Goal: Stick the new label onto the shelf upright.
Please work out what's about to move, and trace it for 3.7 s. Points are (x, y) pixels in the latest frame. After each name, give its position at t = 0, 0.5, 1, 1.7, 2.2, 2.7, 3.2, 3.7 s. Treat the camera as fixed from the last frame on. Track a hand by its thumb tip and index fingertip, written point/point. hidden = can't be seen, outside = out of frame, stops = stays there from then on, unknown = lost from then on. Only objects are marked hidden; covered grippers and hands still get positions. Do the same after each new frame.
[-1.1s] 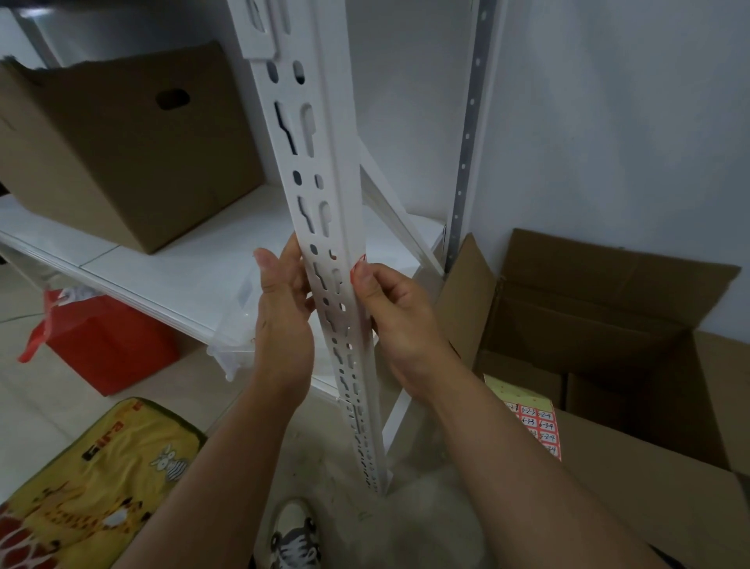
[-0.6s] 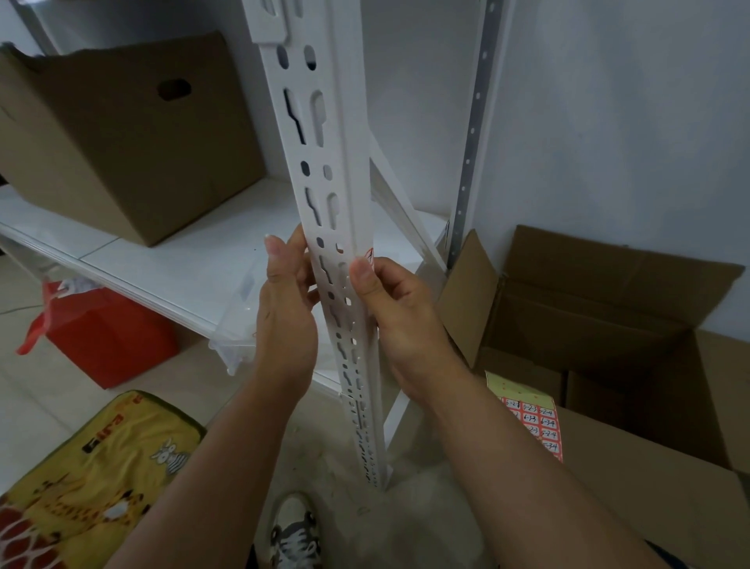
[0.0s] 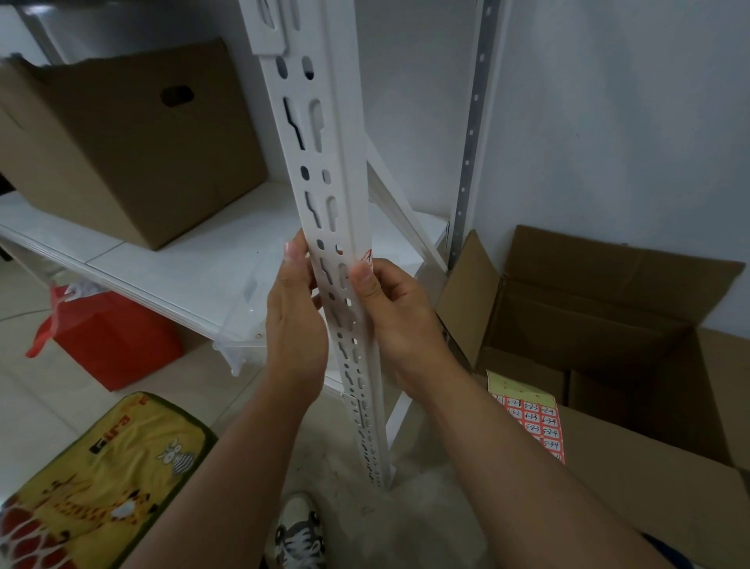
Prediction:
left hand: (298, 237)/(343, 224) (299, 242)/(337, 231) (285, 236)/(337, 229) (287, 233)/(335, 229) (283, 232)/(336, 228) (285, 233)/(336, 228) (287, 233)/(336, 227) (292, 235)/(340, 225)
right hand: (357, 264)/(335, 275) (359, 258)/(332, 274) (374, 252)/(334, 264) (366, 248)/(328, 272) (370, 246)/(326, 264) (390, 239)/(327, 265) (373, 241)/(333, 268) (371, 241)/(326, 267)

